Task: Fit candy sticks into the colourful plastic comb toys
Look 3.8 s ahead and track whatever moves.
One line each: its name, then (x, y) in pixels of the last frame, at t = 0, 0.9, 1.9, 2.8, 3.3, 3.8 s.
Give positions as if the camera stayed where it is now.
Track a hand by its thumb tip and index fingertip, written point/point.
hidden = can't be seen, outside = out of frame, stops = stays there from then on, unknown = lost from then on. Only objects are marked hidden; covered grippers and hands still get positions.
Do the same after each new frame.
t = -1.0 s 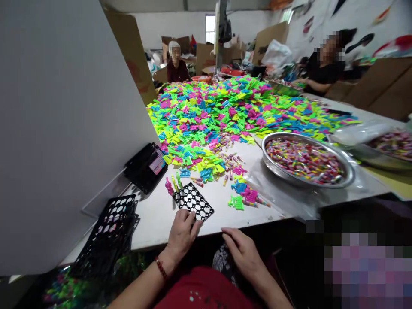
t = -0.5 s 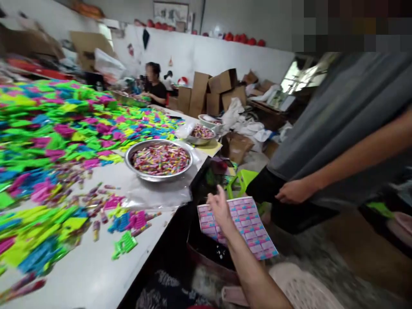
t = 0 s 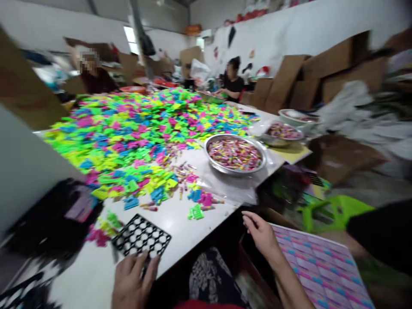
black perforated holder tray: (142, 239) (141, 242) hidden hidden (147, 252) (150, 252)
pink comb toy with candy stick: (206, 199) (206, 190) (139, 230) (126, 221) (119, 222) (119, 222)
right hand: (244, 216)/(241, 212) (214, 199)/(212, 200) (136, 240)/(135, 239) (136, 228)/(133, 233) (170, 212)/(165, 209) (199, 200)/(197, 197)

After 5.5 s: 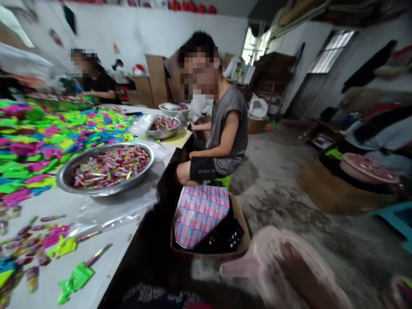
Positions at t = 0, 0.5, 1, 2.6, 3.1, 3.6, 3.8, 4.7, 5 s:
right hand: (273, 254)/(267, 248) (196, 184)/(198, 170) outside outside outside outside/(27, 308) outside/(43, 307) outside outside

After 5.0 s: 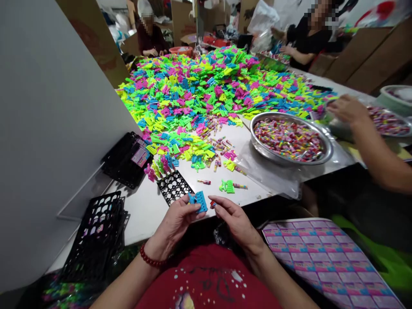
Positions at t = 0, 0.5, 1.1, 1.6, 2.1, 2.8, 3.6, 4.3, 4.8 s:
blue comb toy: (198, 202) (201, 210) (203, 213) (202, 214) (204, 211) (206, 212) (185, 209) (166, 184) (161, 181)
candy stick: (213, 204) (212, 210) (212, 213) (213, 215) (214, 213) (215, 217) (195, 210) hidden hidden
left hand: (203, 206)/(200, 198) (207, 213)/(203, 206) (209, 214)/(206, 211) (211, 214)/(204, 213) (212, 212)/(206, 209) (213, 215)/(206, 211) (183, 202)/(184, 201) (170, 205)/(175, 194) (169, 207)/(175, 197)
right hand: (216, 206)/(210, 198) (215, 211)/(211, 207) (214, 214)/(211, 211) (214, 216)/(212, 214) (216, 215)/(215, 214) (215, 218)/(215, 219) (198, 211)/(197, 214) (163, 189)/(161, 190) (167, 189)/(165, 191)

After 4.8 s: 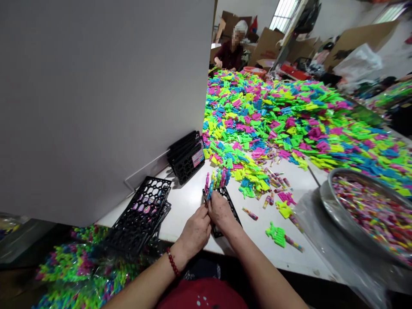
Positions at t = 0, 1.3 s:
left hand: (208, 221)/(218, 213) (252, 233)/(253, 230)
right hand: (210, 199)/(206, 200) (311, 244)/(306, 239)

